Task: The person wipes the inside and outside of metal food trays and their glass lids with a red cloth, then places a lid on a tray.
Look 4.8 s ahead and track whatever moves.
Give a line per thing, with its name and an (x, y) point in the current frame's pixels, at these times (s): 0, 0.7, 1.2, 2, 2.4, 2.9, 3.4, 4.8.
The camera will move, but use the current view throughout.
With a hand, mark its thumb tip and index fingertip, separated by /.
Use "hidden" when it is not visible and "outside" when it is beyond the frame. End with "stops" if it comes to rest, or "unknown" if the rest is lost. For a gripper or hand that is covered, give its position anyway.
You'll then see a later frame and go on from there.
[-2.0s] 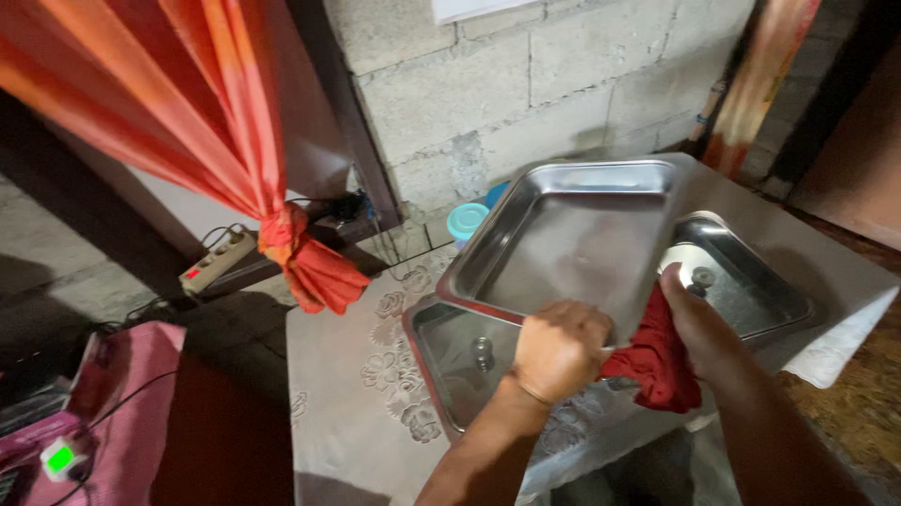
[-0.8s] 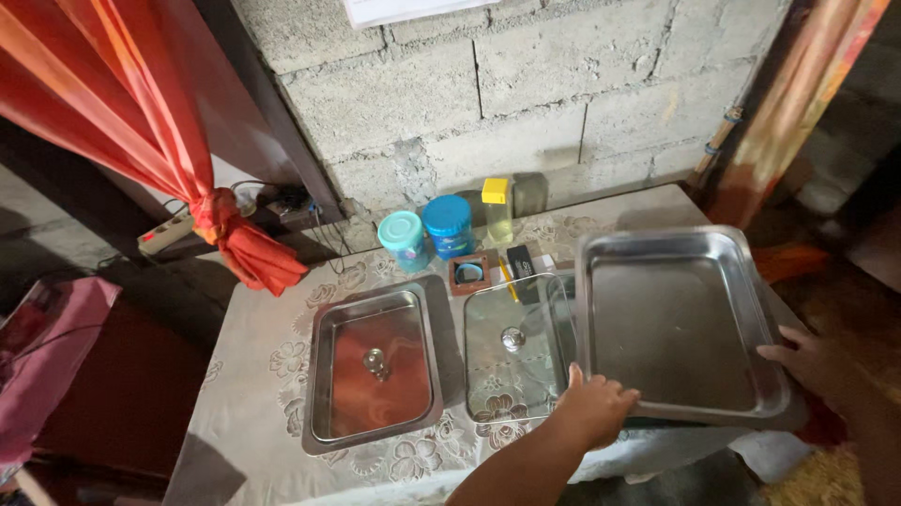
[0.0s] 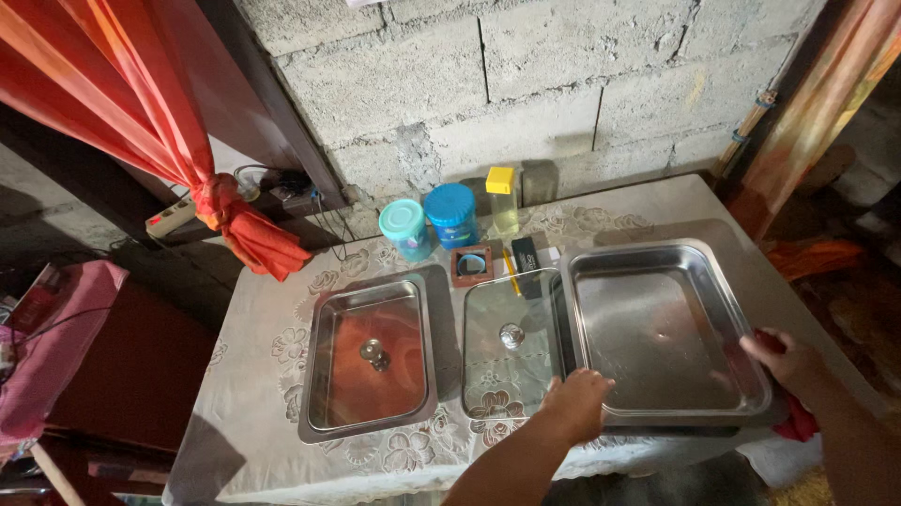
red cloth: (794, 410) (722, 311) (515, 320) (484, 348) (598, 334) (730, 400) (673, 366) (275, 407)
rectangular metal food tray: (662, 332) (652, 349) (652, 349) (652, 349) (652, 349) (641, 338) (577, 306) (249, 361)
left hand: (600, 416)/(610, 380) (567, 400)/(564, 380) (517, 407)/(506, 389) (483, 421)/(478, 413) (546, 398)/(546, 383) (585, 399)/(572, 381) (518, 374)/(497, 364) (212, 425)/(217, 416)
right hand: (746, 343)/(766, 340) (728, 296)/(729, 284) (526, 325)/(525, 303) (496, 359)/(485, 338) (595, 330)/(617, 317) (717, 385)/(736, 371) (672, 357)/(675, 339) (274, 394)/(286, 378)

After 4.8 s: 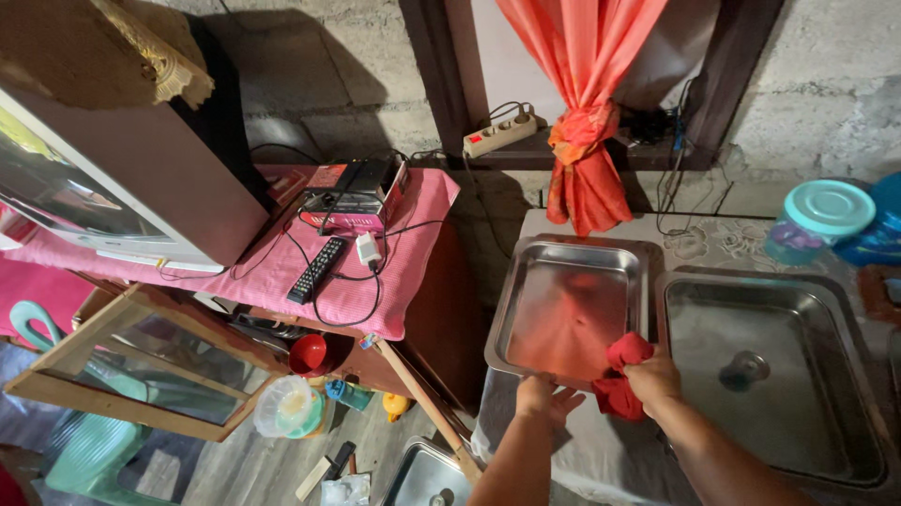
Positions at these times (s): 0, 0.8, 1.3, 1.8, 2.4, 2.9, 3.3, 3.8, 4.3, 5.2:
red cloth: (621, 377) (882, 411) outside outside outside outside outside (827, 301) (680, 273) (618, 385)
glass lid with metal knob: outside outside outside outside outside outside outside (768, 290) (777, 319) (649, 309)
left hand: (554, 374)/(547, 364) (770, 384)/(760, 370) outside outside outside outside (815, 316)/(811, 279) (628, 316)/(645, 282) (611, 324)/(661, 301) (507, 353)/(536, 311)
right hand: (624, 362)/(636, 347) (870, 386)/(897, 370) outside outside outside outside outside (824, 339)/(831, 298) (642, 317)/(654, 272) (600, 443)/(589, 398)

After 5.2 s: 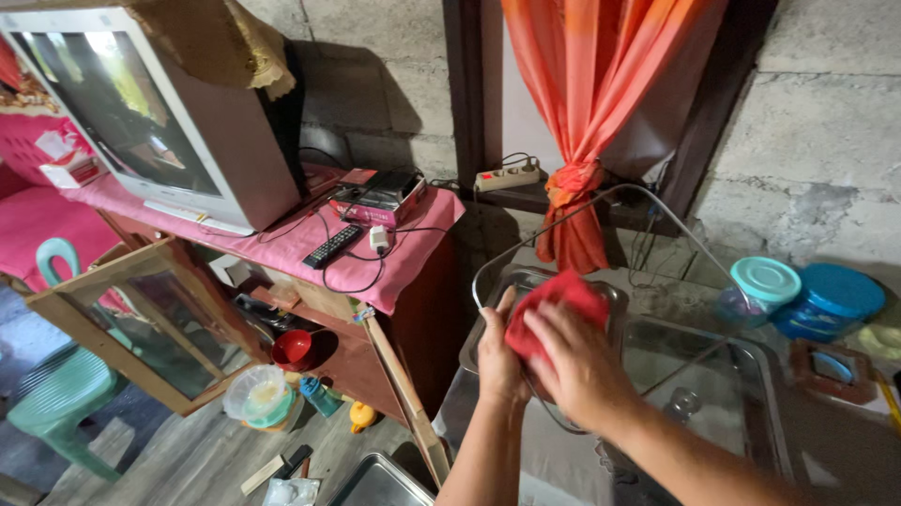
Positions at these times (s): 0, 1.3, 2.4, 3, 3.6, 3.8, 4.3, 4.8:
red cloth: (556, 313) (695, 288) (643, 244) (558, 290) (523, 299) (470, 249) (586, 282) (651, 356)
glass lid with metal knob: (598, 302) (555, 271) (554, 241) (581, 261) (533, 268) (545, 278) (525, 249) (577, 291)
left hand: (482, 305)/(510, 287) (445, 315)/(469, 286) (458, 232)/(535, 207) (517, 330)/(513, 257) (500, 347)/(490, 272) (517, 353)/(520, 288) (511, 300)/(482, 256) (548, 356)/(583, 324)
right hand: (536, 359)/(534, 317) (725, 282)/(718, 257) (631, 304)/(632, 269) (581, 341)/(562, 306) (526, 335)/(524, 293) (484, 285)/(474, 247) (586, 275)/(590, 249) (641, 299)/(610, 323)

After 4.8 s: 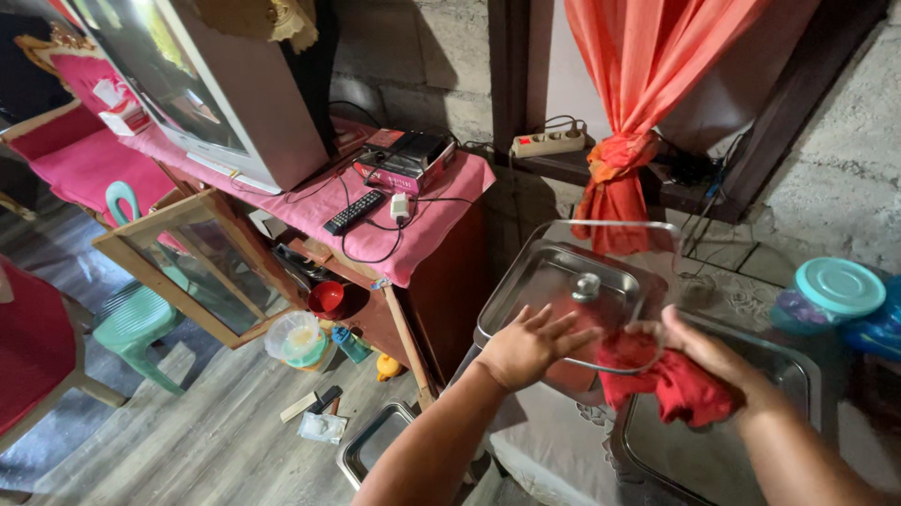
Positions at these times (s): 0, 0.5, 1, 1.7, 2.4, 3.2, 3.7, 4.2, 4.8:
red cloth: (667, 379) (628, 378) (627, 378) (647, 406) (638, 440) (621, 460) (621, 460) (628, 452) (565, 330)
glass lid with metal knob: (591, 292) (572, 305) (569, 304) (567, 310) (565, 300) (565, 301) (566, 305) stops
left hand: (552, 360)/(595, 330) (549, 357)/(572, 335) (557, 363)/(573, 333) (556, 360)/(572, 347) (598, 387)/(586, 347) (588, 387)/(583, 353) (588, 395)/(590, 383) (603, 402)/(590, 378) (565, 301)/(561, 301)
right hand: (666, 312)/(624, 335) (621, 346)/(607, 345) (617, 347)/(605, 348) (628, 383)/(620, 366) (614, 406)/(601, 386) (600, 427)/(597, 390) (594, 420)/(599, 406) (604, 420)/(601, 418) (578, 294)/(574, 292)

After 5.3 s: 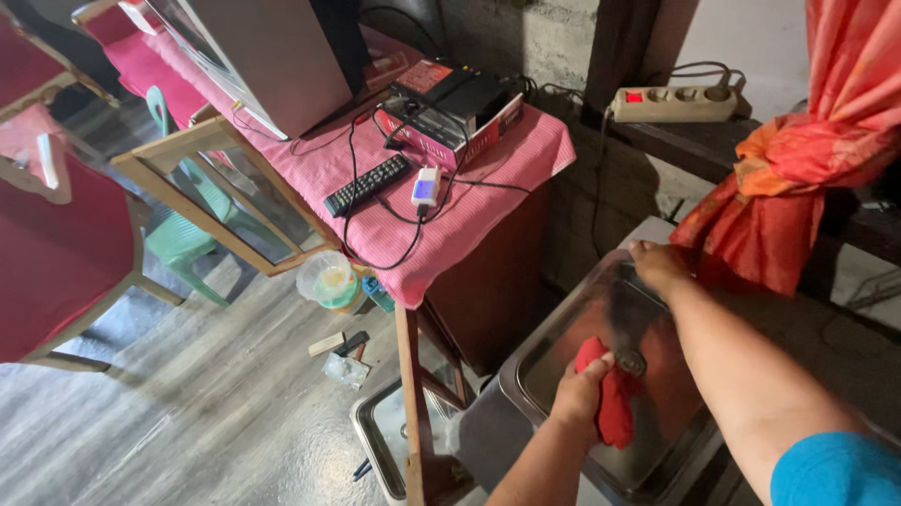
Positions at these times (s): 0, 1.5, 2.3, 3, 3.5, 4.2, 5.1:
red cloth: (605, 391) (624, 412) outside outside outside outside outside
left hand: (607, 353)/(602, 347) (633, 382)/(614, 371) outside outside outside outside outside
right hand: (632, 242)/(634, 247) (718, 350)/(759, 323) outside outside outside outside outside

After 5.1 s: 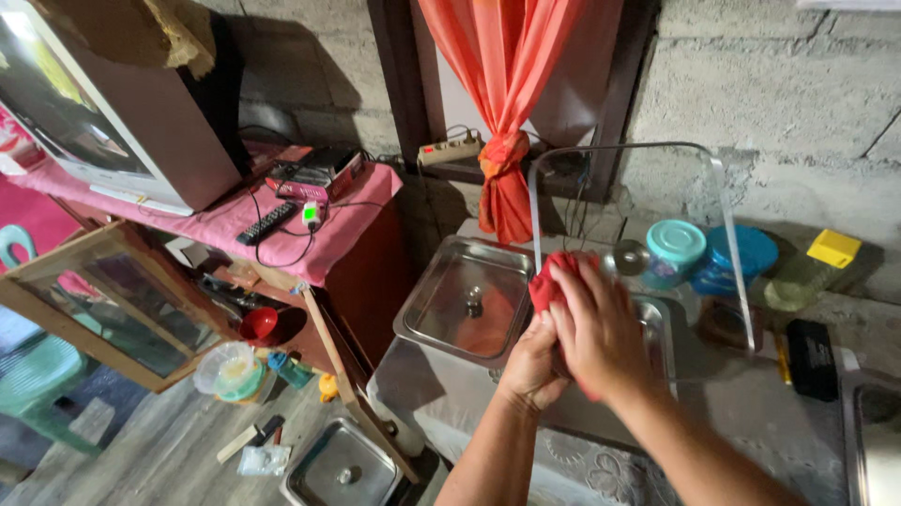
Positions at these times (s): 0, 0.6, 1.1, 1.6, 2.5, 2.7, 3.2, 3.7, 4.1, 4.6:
red cloth: (558, 287) (639, 177) (449, 324) (532, 175) (455, 124) (356, 264) (529, 192) (436, 325) (660, 342) (662, 361)
glass lid with metal knob: (629, 259) (596, 260) (577, 246) (594, 248) (589, 246) (585, 236) (543, 214) (537, 192) (612, 205) (596, 247)
left hand: (547, 306)/(566, 282) (484, 364)/(501, 279) (443, 356)/(463, 281) (431, 389)/(445, 295) (413, 391)/(434, 296) (432, 374)/(455, 308) (379, 375)/(384, 280) (390, 329)/(399, 227) (436, 265)/(441, 209) (345, 267)/(419, 232)
right hand: (554, 307)/(561, 268) (628, 175)/(656, 136) (454, 357)/(444, 317) (519, 201)/(518, 150) (438, 168)/(435, 119) (363, 311)/(346, 267) (508, 236)/(513, 180) (458, 347)/(425, 316) (606, 336)/(706, 304) (677, 355)/(694, 313)

